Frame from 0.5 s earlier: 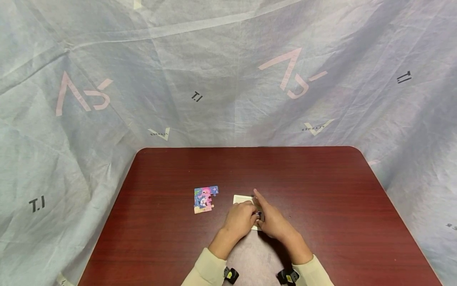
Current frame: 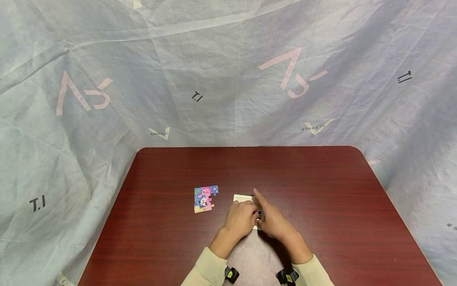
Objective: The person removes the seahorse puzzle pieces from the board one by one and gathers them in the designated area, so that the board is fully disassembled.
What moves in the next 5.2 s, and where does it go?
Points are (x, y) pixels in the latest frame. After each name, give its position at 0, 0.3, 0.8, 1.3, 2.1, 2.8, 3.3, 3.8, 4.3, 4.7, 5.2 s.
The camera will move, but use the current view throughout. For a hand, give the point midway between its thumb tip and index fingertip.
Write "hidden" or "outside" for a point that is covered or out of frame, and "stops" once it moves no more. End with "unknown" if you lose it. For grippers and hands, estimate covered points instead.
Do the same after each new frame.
blue jigsaw piece: (258, 213) (258, 213) (258, 215) (257, 212) (258, 212) (256, 209) (255, 208) (253, 209) (252, 209) (251, 209) (248, 208)
left hand: (259, 216) (259, 216) (258, 218) (257, 213) (259, 215) (259, 208) (258, 211) (256, 209) (256, 209) (255, 208) (253, 207)

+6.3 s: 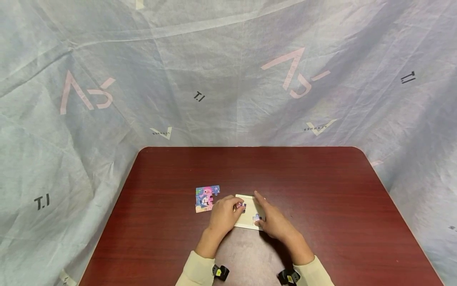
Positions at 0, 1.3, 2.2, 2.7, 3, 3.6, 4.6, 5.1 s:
blue jigsaw piece: (241, 207) (231, 205) (229, 203) (222, 199) (219, 196) stops
left hand: (246, 205) (235, 201) (231, 200) (221, 195) (219, 193) stops

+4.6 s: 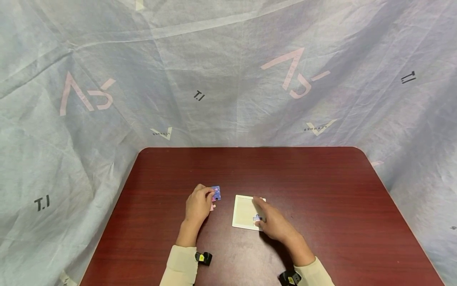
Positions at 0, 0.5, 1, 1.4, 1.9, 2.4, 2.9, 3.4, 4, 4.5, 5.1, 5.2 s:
left hand: (216, 192) (217, 192) (217, 192) (216, 193) (224, 194) (244, 205) (252, 217) (257, 221) stops

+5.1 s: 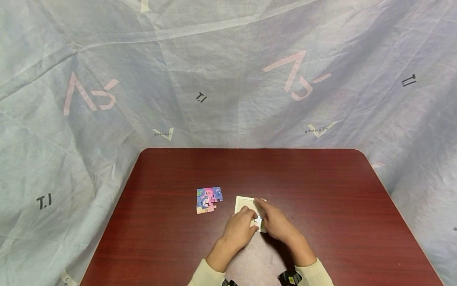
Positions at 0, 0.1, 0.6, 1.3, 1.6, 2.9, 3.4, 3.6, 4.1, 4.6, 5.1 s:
blue and yellow jigsaw piece: (258, 222) (258, 222) (259, 222) (260, 222) (259, 222) (259, 221) (257, 219) (256, 218) (249, 212) stops
left hand: (259, 224) (259, 224) (259, 223) (258, 223) (258, 223) (259, 222) (258, 220) (257, 218) (250, 214) stops

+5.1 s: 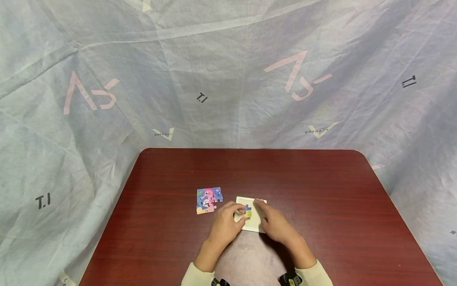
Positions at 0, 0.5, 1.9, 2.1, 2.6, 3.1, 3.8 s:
blue and yellow jigsaw piece: (247, 211) (245, 210) (224, 205) (222, 205) stops
left hand: (248, 214) (245, 212) (225, 207) (222, 206) stops

